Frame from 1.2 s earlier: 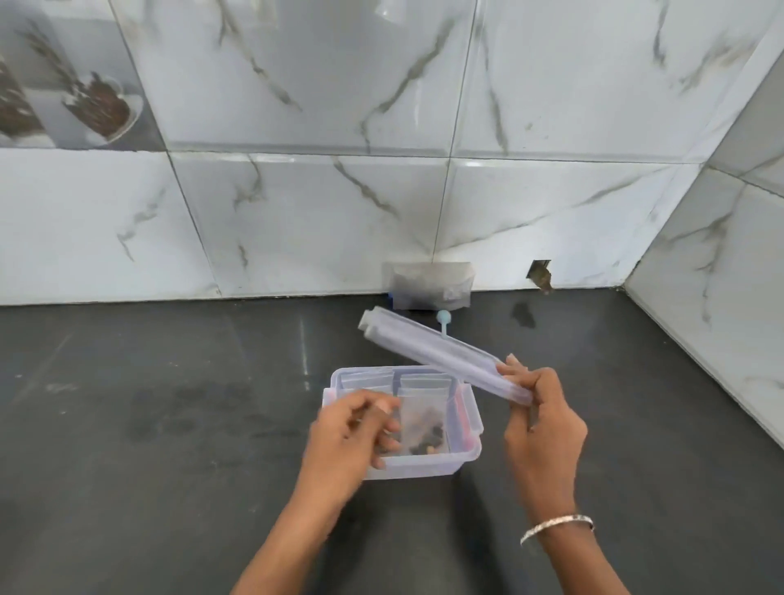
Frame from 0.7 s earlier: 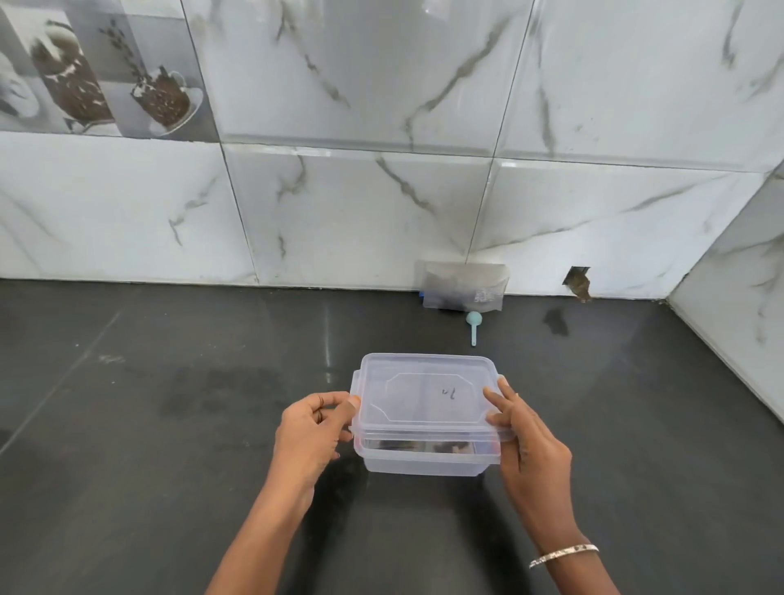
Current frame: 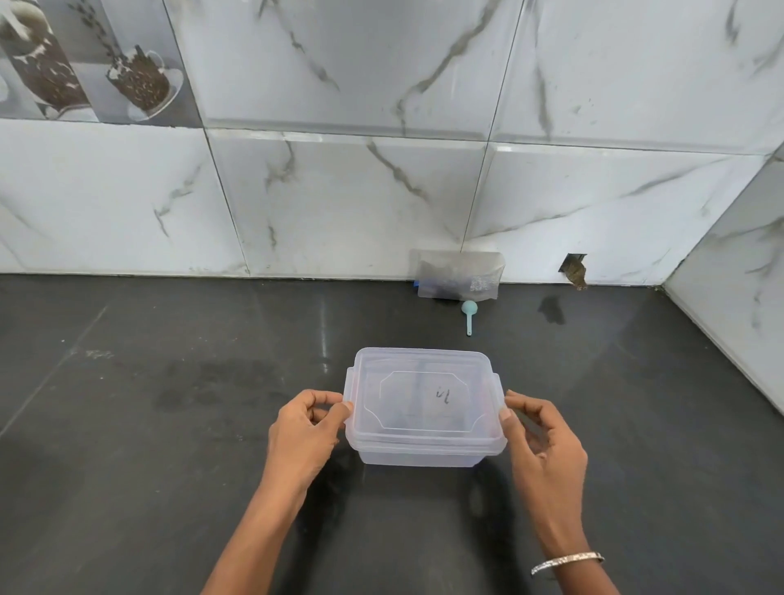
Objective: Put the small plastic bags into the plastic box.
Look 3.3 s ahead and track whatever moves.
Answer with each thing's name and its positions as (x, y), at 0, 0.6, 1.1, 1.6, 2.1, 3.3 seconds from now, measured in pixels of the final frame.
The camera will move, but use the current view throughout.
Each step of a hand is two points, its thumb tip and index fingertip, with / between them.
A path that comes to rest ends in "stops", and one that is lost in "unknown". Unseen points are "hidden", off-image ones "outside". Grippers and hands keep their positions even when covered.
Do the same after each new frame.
translucent plastic lid: (424, 397) (424, 399) (422, 400) (423, 400) (422, 397) (362, 275)
clear plastic box with red latches: (423, 421) (423, 421) (420, 423) (421, 424) (419, 420) (358, 284)
left hand: (346, 401)/(345, 398) (362, 408)/(356, 413) (365, 410)/(342, 402) (365, 408)/(343, 388) (359, 402)/(346, 376) (317, 276)/(304, 265)
right hand: (503, 414)/(505, 403) (494, 409)/(492, 404) (491, 409)/(475, 426) (489, 410)/(490, 410) (496, 403)/(503, 385) (412, 273)/(412, 278)

